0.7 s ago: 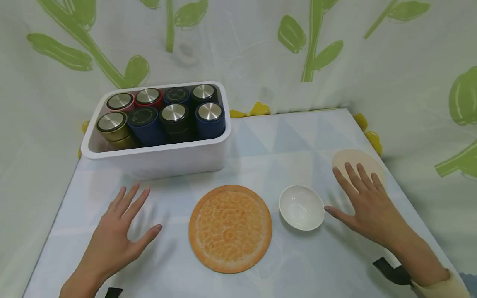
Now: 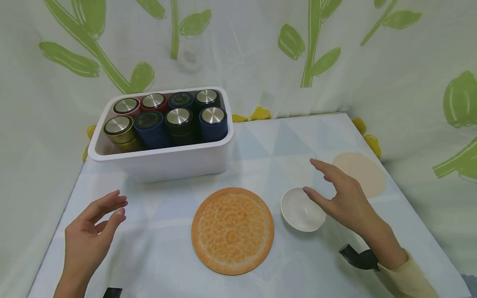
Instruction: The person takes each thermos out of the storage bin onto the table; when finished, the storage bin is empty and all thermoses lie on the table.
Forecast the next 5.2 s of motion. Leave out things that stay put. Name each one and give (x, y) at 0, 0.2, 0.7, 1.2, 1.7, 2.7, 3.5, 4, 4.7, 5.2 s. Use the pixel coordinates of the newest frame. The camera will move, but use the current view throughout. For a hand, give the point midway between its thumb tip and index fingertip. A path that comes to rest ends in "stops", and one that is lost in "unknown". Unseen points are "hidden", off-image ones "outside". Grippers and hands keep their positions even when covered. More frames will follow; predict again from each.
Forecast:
blue thermos with silver lid: (213, 125) (213, 125) (213, 125) (213, 125) (213, 125) (212, 126) (211, 125) (212, 122) (209, 109) (217, 86)
left hand: (117, 202) (108, 200) (80, 180) (60, 148) (69, 123) (97, 126) stops
right hand: (308, 179) (299, 173) (271, 155) (242, 137) (215, 126) (205, 123) (203, 120) (204, 111) (200, 87) (212, 49)

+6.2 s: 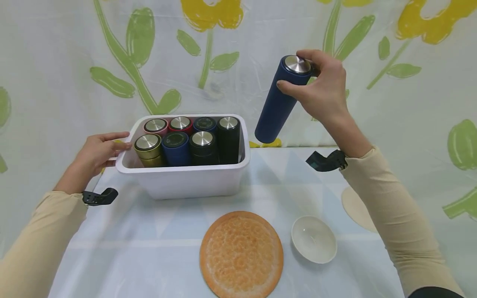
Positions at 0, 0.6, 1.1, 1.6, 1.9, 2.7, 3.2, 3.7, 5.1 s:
blue thermos with silver lid: (282, 99) (278, 116) (270, 127) (263, 132) stops
right hand: (286, 69) (273, 95) (266, 109) (260, 114) (260, 113) (262, 104) (250, 98) (234, 105) (221, 127)

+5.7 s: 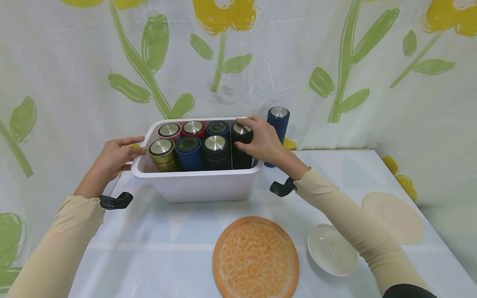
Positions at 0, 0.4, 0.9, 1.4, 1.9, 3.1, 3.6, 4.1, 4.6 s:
black thermos with silver lid: (241, 146) (243, 141) (245, 131) (249, 117) (261, 103) (321, 111) (329, 115) (321, 122) (313, 128)
right hand: (235, 131) (237, 124) (240, 109) (244, 97) (260, 84) (327, 93) (333, 93) (324, 98) (316, 105)

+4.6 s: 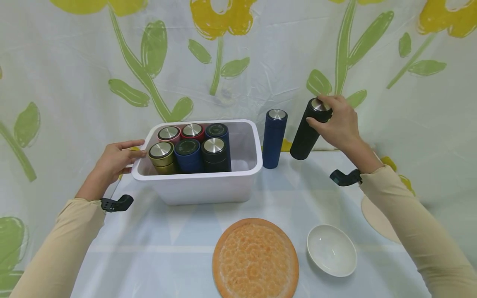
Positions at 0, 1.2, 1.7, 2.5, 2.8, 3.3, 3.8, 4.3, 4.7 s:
right hand: (313, 107) (308, 116) (310, 114) (308, 108) (301, 105) (286, 104) (271, 107) (256, 110) (246, 113)

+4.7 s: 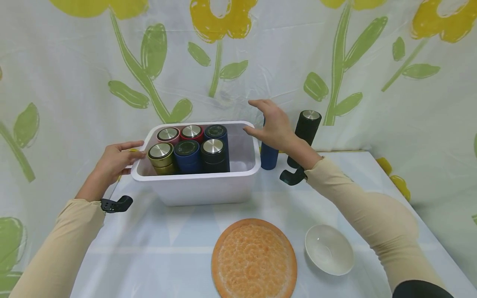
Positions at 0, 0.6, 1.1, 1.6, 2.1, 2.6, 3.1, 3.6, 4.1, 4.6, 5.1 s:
blue thermos with black lid: (216, 133) (216, 133) (216, 133) (216, 133) (217, 133) (218, 135) (219, 135) (223, 138) (226, 141) (235, 139) (241, 132)
right hand: (245, 115) (233, 119) (221, 121) (214, 124) (211, 127) (213, 131) (215, 135) (216, 133) (221, 133) (231, 125) (240, 122)

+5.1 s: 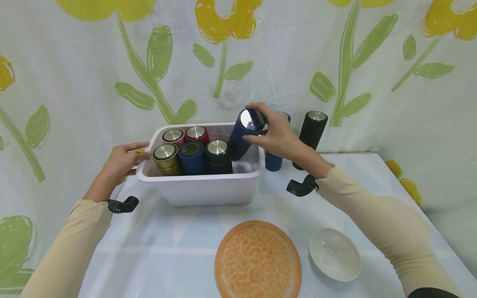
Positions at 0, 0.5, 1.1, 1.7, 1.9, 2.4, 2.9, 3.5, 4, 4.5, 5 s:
blue thermos with black lid: (245, 134) (249, 129) (260, 125) (283, 125) (292, 127) (324, 132) (348, 136) (365, 137) (365, 136) (356, 139) (347, 144)
right hand: (244, 123) (251, 120) (268, 120) (301, 121) (312, 124) (345, 128) (375, 135) (386, 132) (381, 126) (368, 124) (355, 128)

